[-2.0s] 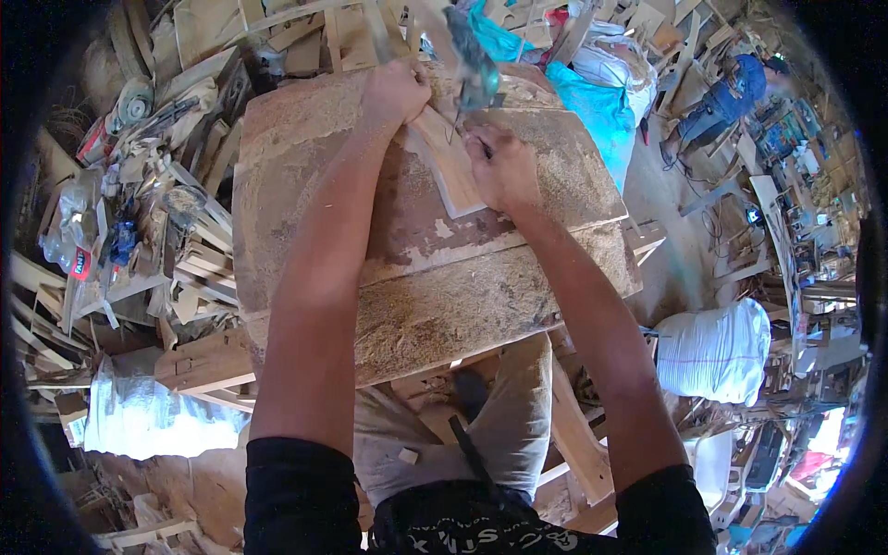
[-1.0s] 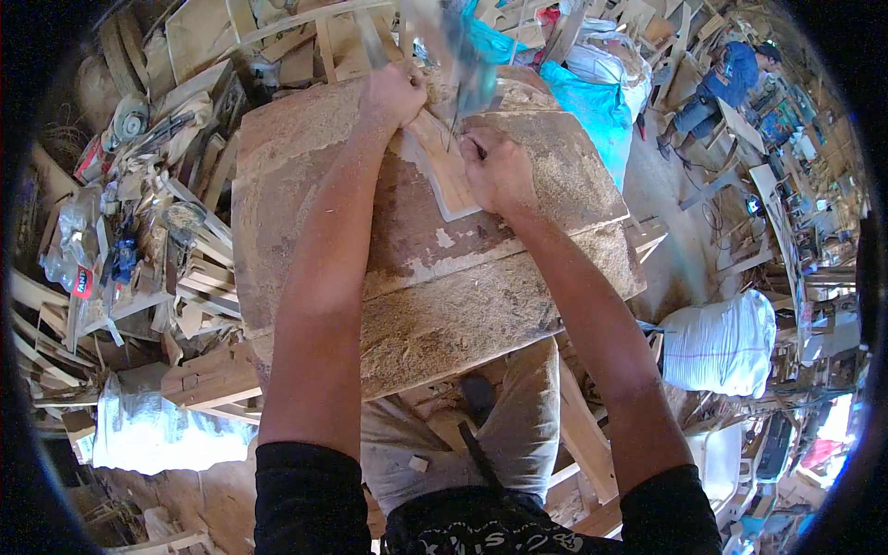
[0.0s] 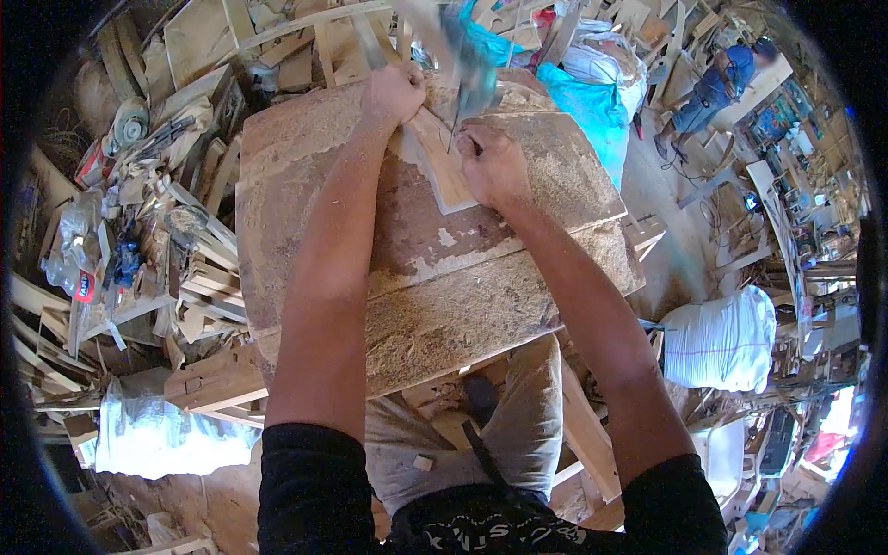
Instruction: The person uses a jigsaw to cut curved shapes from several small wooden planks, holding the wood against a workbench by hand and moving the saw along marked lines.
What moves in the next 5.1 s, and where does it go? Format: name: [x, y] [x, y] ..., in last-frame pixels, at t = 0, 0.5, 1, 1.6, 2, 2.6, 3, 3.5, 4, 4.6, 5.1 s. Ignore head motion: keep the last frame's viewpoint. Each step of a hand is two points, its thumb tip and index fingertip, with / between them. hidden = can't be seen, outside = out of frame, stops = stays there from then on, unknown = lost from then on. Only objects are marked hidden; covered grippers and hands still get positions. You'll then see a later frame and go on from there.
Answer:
left hand: [418, 80]/[415, 79] [425, 78]/[422, 78] [430, 73]/[410, 75] [417, 71]/[409, 71] [421, 70]/[410, 72] [446, 98]/[416, 76] [451, 105]/[418, 81] [443, 102]/[420, 75] [441, 96]/[421, 67] stops
right hand: [465, 140]/[466, 137] [467, 138]/[467, 132] [468, 138]/[469, 132] [458, 132]/[459, 128] [460, 133]/[463, 130] [467, 141]/[461, 128] [463, 142]/[455, 127] [457, 138]/[454, 126] [456, 134]/[454, 122] [458, 135]/[454, 120] [454, 132]/[455, 132]

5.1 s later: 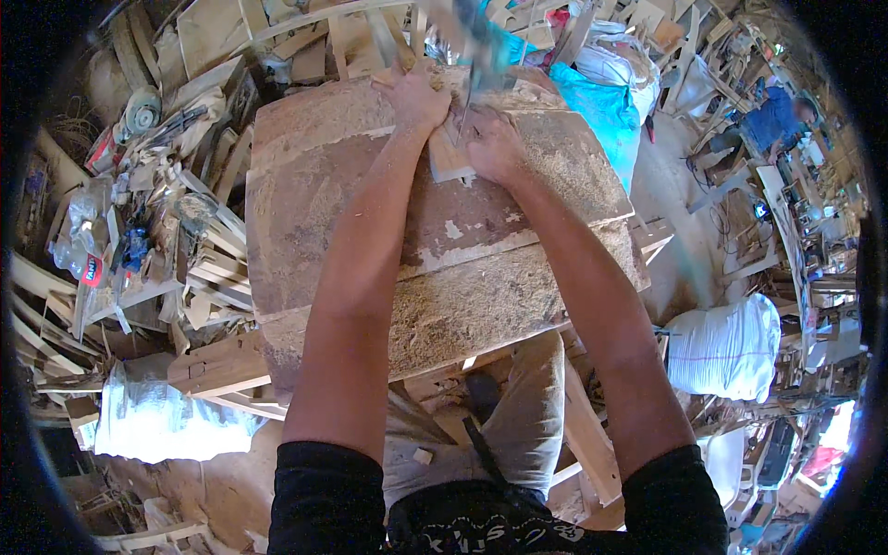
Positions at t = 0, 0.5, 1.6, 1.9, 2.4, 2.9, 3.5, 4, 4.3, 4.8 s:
curved wooden plank: [440, 136] [441, 135] [432, 128] [431, 128] [418, 129] [412, 127] [383, 126] [353, 163] [316, 183] [282, 267]
thin wooden offcut strip: hidden hidden hidden hidden hidden hidden [442, 119] [440, 106] [452, 106] [625, 211]
left hand: [451, 87]/[430, 61] [447, 89]/[427, 60] [439, 80]/[424, 55] [443, 81]/[427, 55] [428, 81]/[413, 64] [425, 80]/[406, 56] [400, 93]/[385, 66] [358, 181]/[338, 147] [301, 226]/[289, 197] [283, 317]/[281, 267]
right hand: [463, 128]/[463, 128] [460, 122]/[463, 117] [451, 116]/[450, 112] [454, 113]/[450, 109] [440, 114]/[439, 107] [437, 110]/[436, 103] [460, 106]/[458, 97] [467, 123]/[469, 108] [499, 131]/[506, 120] [647, 282]/[650, 268]

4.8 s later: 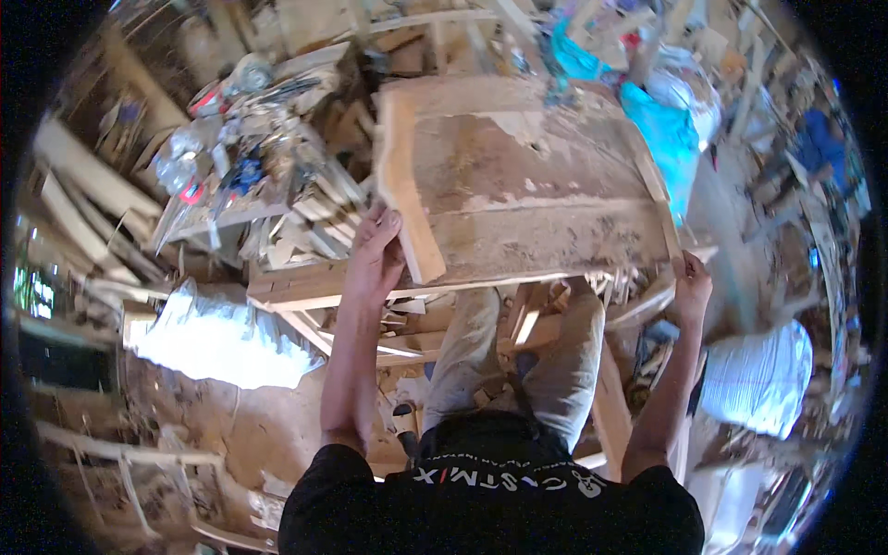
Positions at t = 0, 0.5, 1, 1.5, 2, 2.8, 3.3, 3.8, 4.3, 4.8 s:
curved wooden plank: [400, 187] [416, 223] [480, 227] [495, 194] [481, 181] [481, 153] [480, 152] stops
thin wooden offcut strip: [658, 197] [608, 372] [626, 309] hidden hidden hidden hidden hidden hidden hidden
left hand: [396, 218]/[395, 191] [405, 232]/[400, 212] [432, 217]/[438, 185] [454, 216]/[439, 199] [441, 196]/[426, 178] [442, 166]/[432, 146] stops
right hand: [675, 258]/[679, 248] [605, 385]/[601, 388] [619, 319]/[622, 319] [596, 318]/[591, 331] [444, 146]/[452, 141] [445, 130]/[459, 109] stops

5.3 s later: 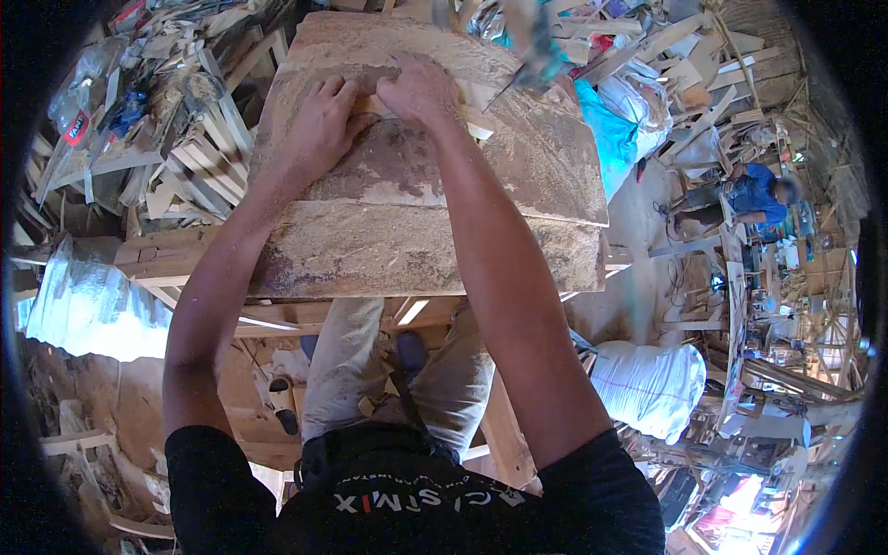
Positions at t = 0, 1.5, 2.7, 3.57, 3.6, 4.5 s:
curved wooden plank: [416, 108] [417, 106] [413, 98] [411, 91] [409, 90] [403, 174]
left hand: [368, 113]/[361, 88] [364, 112]/[354, 97] [363, 111]/[355, 90] [358, 104]/[352, 77] [356, 105]/[350, 77] [337, 187]/[334, 157]
right hand: [385, 82]/[399, 54] [377, 83]/[392, 51] [375, 80]/[388, 44] [371, 72]/[387, 45] [371, 71]/[387, 46] [371, 172]/[373, 148]

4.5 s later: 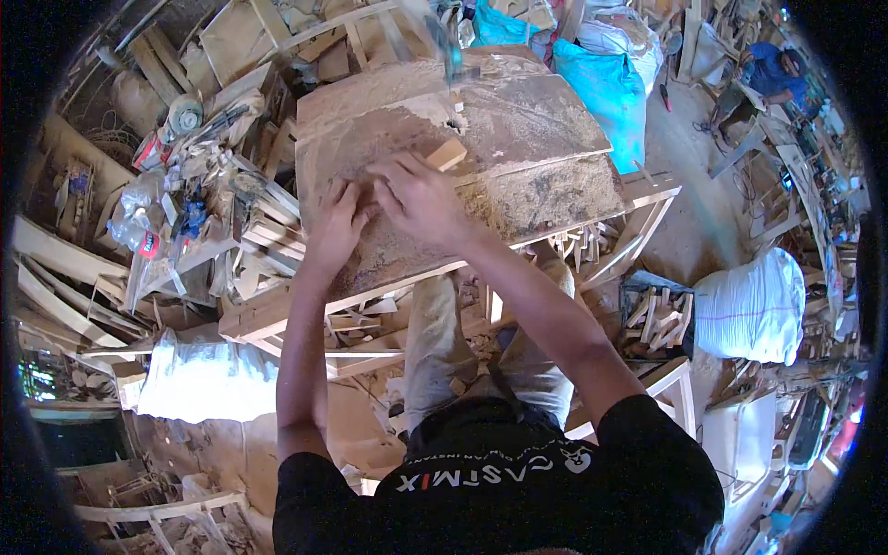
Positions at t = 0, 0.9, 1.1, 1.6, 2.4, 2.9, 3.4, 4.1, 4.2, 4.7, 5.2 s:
curved wooden plank: [413, 178] [412, 139] [414, 137] [413, 137] [411, 134] [413, 133] [412, 130] stops
left hand: [373, 206]/[363, 187] [383, 160]/[364, 144] [384, 155]/[368, 137] [383, 150]/[368, 134] [381, 149]/[366, 134] [381, 148]/[371, 129] [381, 146]/[366, 129] stops
right hand: [385, 184]/[379, 167] [379, 134]/[383, 108] [379, 132]/[387, 103] [388, 126]/[386, 101] [380, 128]/[386, 99] [375, 132]/[389, 102] [386, 125]/[385, 99] stops

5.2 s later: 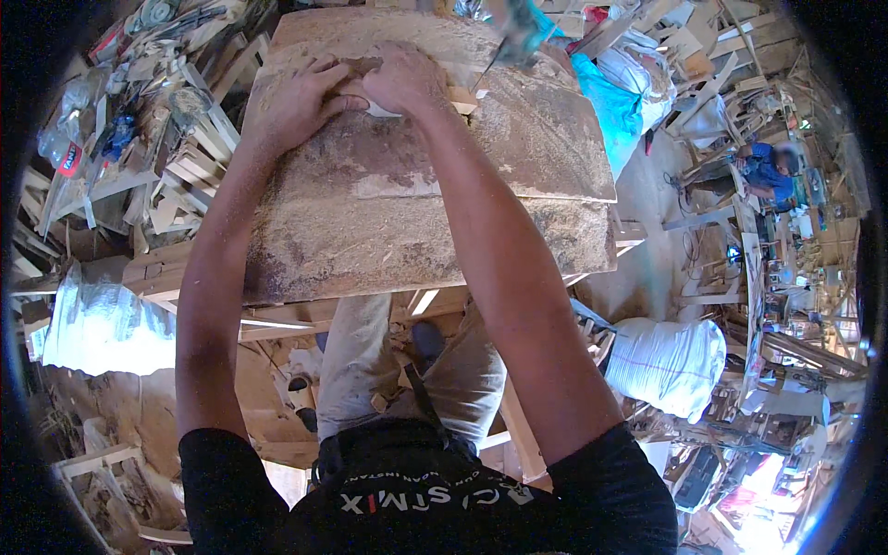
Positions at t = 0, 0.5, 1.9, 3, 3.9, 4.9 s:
curved wooden plank: [405, 93] [400, 92] [397, 90] [399, 87] [383, 81] [337, 120]
left hand: [363, 103]/[349, 71] [358, 102]/[347, 68] [358, 101]/[360, 62] [355, 100]/[345, 69] [346, 101]/[331, 69] [304, 160]/[280, 127]
right hand: [376, 74]/[385, 40] [358, 79]/[380, 46] [348, 77]/[376, 46] [358, 76]/[376, 41] [347, 76]/[362, 52] [514, 324]/[506, 307]

